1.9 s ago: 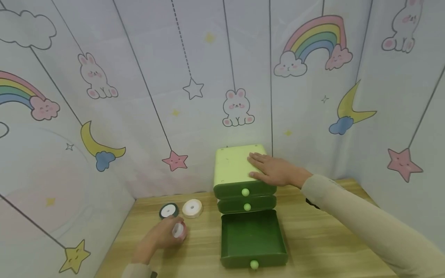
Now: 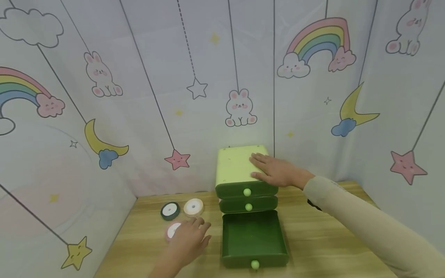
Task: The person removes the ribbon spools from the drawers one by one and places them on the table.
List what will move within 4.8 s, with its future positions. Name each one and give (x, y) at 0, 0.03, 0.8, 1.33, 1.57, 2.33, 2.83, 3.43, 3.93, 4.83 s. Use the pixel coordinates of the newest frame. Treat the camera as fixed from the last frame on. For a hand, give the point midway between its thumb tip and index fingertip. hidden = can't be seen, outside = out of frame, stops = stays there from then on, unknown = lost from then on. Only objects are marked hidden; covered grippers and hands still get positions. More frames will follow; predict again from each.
dark green drawer with round knob: (254, 240) (254, 240) (254, 240) (254, 240) (254, 240) (253, 239) (252, 238) (252, 234) (252, 230) (251, 222)
left hand: (206, 230) (208, 231) (247, 265) outside outside unknown

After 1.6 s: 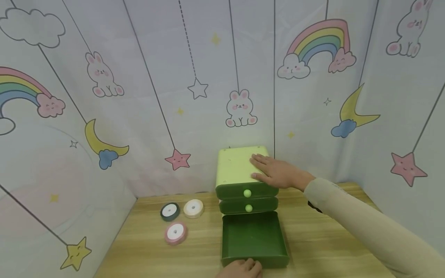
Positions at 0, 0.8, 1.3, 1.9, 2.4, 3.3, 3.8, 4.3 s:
dark green drawer with round knob: (254, 241) (253, 240) (252, 239) (252, 234) (252, 231) (251, 223) (250, 220) (250, 219)

